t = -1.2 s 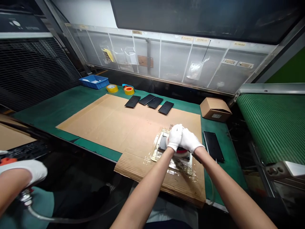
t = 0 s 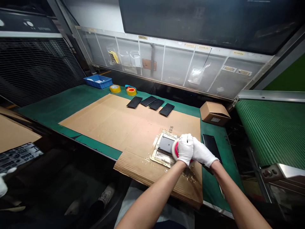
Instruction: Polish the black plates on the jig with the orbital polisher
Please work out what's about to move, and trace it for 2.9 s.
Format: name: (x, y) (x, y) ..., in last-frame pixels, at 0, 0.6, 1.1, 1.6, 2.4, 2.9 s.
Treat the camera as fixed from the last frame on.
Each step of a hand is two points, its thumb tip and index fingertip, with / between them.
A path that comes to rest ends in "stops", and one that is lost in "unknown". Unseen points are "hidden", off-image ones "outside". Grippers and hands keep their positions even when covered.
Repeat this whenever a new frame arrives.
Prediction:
orbital polisher with red and white pad: (181, 149) (168, 147) (175, 142) (184, 148) (165, 140) (190, 134)
left hand: (189, 133)/(192, 137) (164, 142)/(170, 143) (175, 123)/(177, 127) (195, 136)/(197, 142) (163, 133)/(167, 135) (157, 148)/(159, 144)
right hand: (186, 147)/(184, 137) (168, 150)/(164, 145) unknown

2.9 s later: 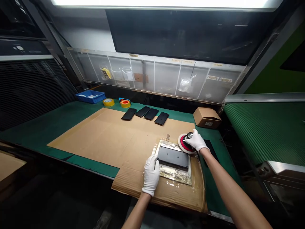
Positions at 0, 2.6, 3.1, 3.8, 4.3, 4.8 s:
black rectangular plate: (173, 158) hidden (111, 145) stops
black rectangular plate: hidden outside (276, 124) (159, 208) (162, 210) (161, 213)
scraper knife with pale handle: hidden outside outside (176, 197) (178, 205) (179, 217)
right hand: (188, 137)/(194, 130) outside (282, 123)/(284, 122) (179, 209)/(175, 192) (184, 216)/(178, 196) (186, 227)/(178, 207)

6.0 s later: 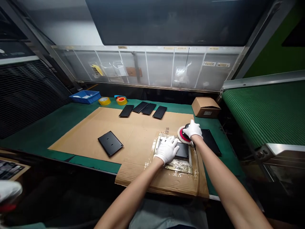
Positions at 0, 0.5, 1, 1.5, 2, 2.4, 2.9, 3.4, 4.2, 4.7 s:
orbital polisher with red and white pad: (186, 134) (178, 154) (174, 148) (163, 143) (162, 145) (164, 139) (173, 144) (163, 140) (167, 147) (175, 143)
black rectangular plate: (178, 150) (157, 154) stops
left hand: (178, 147)/(178, 140) (180, 135)/(184, 133) (171, 130)/(175, 129) (141, 138)/(145, 135) (139, 148)/(141, 145) (140, 150)/(142, 146) stops
right hand: (184, 129)/(191, 124) (175, 148)/(175, 139) unknown

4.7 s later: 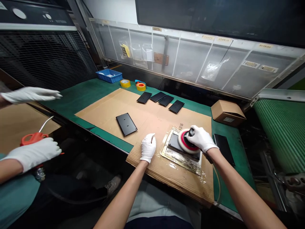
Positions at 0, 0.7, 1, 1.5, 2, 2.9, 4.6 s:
orbital polisher with red and white pad: (189, 140) (199, 142) (195, 145) (191, 157) (177, 145) (189, 157) (190, 156)
left hand: (153, 138)/(155, 134) (153, 138)/(155, 134) (155, 137)/(157, 134) (213, 154)/(213, 151) (183, 140)/(187, 137) (205, 155)/(207, 149) (208, 151)/(209, 147)
right hand: (188, 136)/(189, 132) (198, 139)/(200, 134) (193, 142)/(196, 136) (202, 161)/(199, 158) (180, 149)/(177, 144) (200, 162)/(197, 157) (201, 159)/(196, 150)

